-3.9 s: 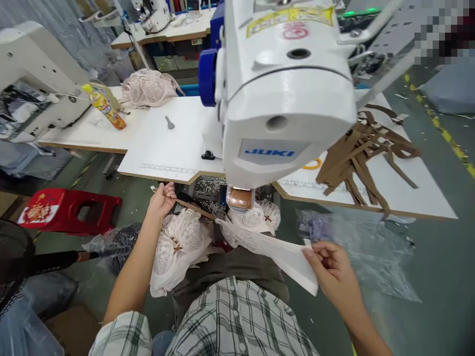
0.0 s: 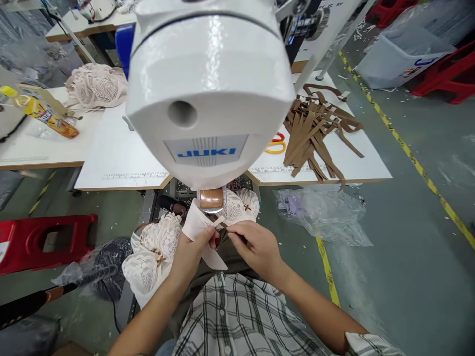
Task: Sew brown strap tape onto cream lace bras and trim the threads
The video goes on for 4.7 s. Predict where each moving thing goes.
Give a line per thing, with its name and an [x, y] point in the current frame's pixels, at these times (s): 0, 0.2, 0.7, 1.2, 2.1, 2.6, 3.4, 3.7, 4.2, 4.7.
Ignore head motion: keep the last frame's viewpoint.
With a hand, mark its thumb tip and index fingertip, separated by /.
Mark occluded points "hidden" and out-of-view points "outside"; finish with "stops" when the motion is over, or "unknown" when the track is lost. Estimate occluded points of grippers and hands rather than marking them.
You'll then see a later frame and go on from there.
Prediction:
cream lace bra with brown straps: [202, 233] [202, 233] [204, 232] [205, 227] [215, 224] [214, 227] [184, 210] [186, 209] [191, 207] [191, 210]
left hand: [213, 227]/[215, 235] [218, 230]/[218, 233] [223, 237]/[223, 234] [220, 231]/[219, 233] [233, 231]/[233, 229] [230, 227]/[225, 230] unknown
right hand: [233, 233]/[227, 232] [224, 230]/[219, 232] [226, 238]/[227, 242] [229, 232]/[227, 235] [237, 234]/[237, 235] [235, 232]/[242, 237] [222, 204]/[231, 207] [222, 203]/[234, 201] [220, 199]/[219, 200] [223, 196]/[217, 197]

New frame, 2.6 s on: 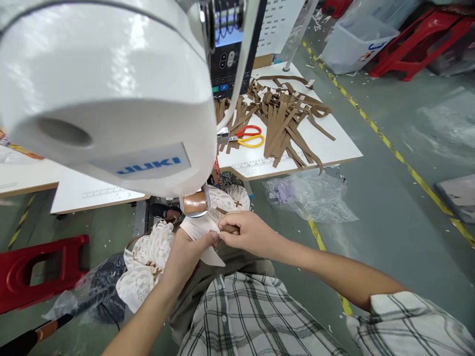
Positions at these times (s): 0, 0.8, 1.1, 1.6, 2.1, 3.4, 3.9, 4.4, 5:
cream lace bra with brown straps: [200, 233] [163, 223] [169, 220] [173, 218] [173, 220] [178, 223] [187, 219] [195, 215] [182, 215]
right hand: [222, 235]/[229, 239] [201, 211]/[210, 213] [203, 208]/[213, 206] [200, 205]/[200, 206] [204, 201]/[198, 203] unknown

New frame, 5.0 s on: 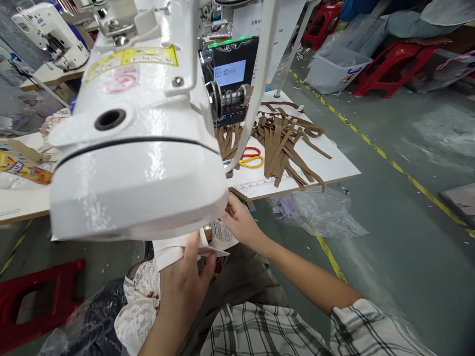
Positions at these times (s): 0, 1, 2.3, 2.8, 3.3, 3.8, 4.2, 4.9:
cream lace bra with brown straps: [189, 245] [215, 256] [205, 260] [207, 267] [207, 268] [201, 268] stops
red and yellow scissors: [247, 158] [247, 158] hidden [236, 277] [249, 280] [231, 281] [228, 280] hidden
left hand: [208, 252]/[193, 225] [217, 254]/[218, 271] [199, 254]/[206, 262] [204, 260]/[206, 270] [198, 266]/[204, 272] [195, 260]/[200, 270] [194, 260]/[199, 273] [204, 267]/[209, 278]
right hand: [217, 208]/[213, 202] [220, 257]/[219, 254] unknown

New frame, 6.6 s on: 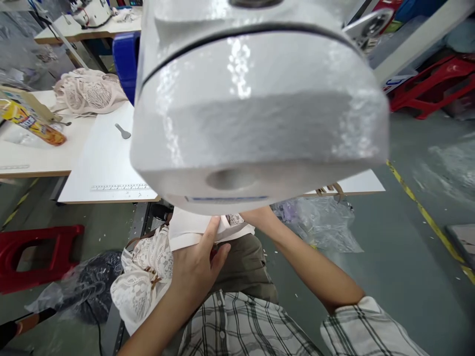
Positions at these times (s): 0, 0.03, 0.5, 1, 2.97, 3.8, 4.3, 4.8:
cream lace bra with brown straps: [202, 228] [202, 228] [201, 229] [203, 231] [231, 251] [243, 257] [260, 250] [255, 217]
left hand: [223, 245]/[216, 214] [223, 244]/[216, 214] [221, 244]/[215, 214] [220, 242]/[215, 213] [253, 299]/[236, 259] [237, 279]/[244, 292] [255, 277]/[232, 238] [216, 230]/[223, 216]

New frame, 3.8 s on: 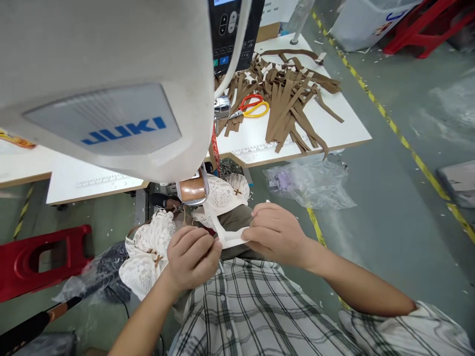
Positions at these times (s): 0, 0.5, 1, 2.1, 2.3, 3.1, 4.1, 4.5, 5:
cream lace bra with brown straps: [221, 222] [238, 214] [240, 187] [240, 280] [290, 269] [229, 223] [224, 231] [221, 240] [231, 240]
left hand: [216, 242]/[222, 252] [243, 241]/[217, 210] [205, 207]/[210, 193] [213, 298]/[200, 265] [271, 270]/[263, 272] [185, 218]/[186, 222] [213, 225]/[218, 227] [206, 231]/[211, 233] [203, 229]/[205, 235]
right hand: [244, 233]/[244, 243] [243, 203]/[238, 216] [315, 168]/[317, 170] [237, 284]/[216, 256] unknown

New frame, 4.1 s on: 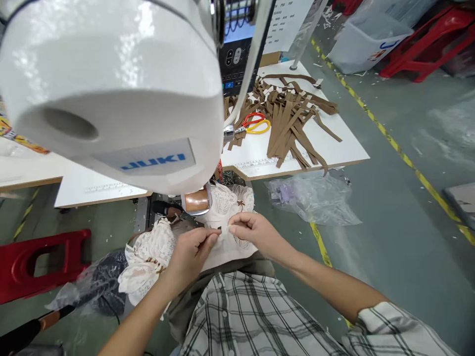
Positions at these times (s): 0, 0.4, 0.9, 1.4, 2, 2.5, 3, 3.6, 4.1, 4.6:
cream lace bra with brown straps: [226, 242] [223, 251] [233, 253] [226, 250] [223, 246] [223, 245] [222, 242] [213, 228] [210, 229] [219, 215]
left hand: [215, 236]/[220, 238] [209, 242]/[213, 244] [206, 240]/[207, 246] [209, 233]/[211, 236] [211, 237]/[216, 236] [214, 233]/[215, 234] [204, 224]/[206, 226] [183, 220]/[194, 205] [182, 217]/[194, 204] [189, 213]/[195, 199]
right hand: [227, 229]/[228, 233] [219, 255]/[218, 260] [217, 248]/[217, 253] [216, 241]/[213, 248] [218, 224]/[221, 232] [223, 232]/[219, 236] [212, 216]/[216, 221] [199, 202]/[203, 205] [209, 210]/[208, 188] unknown

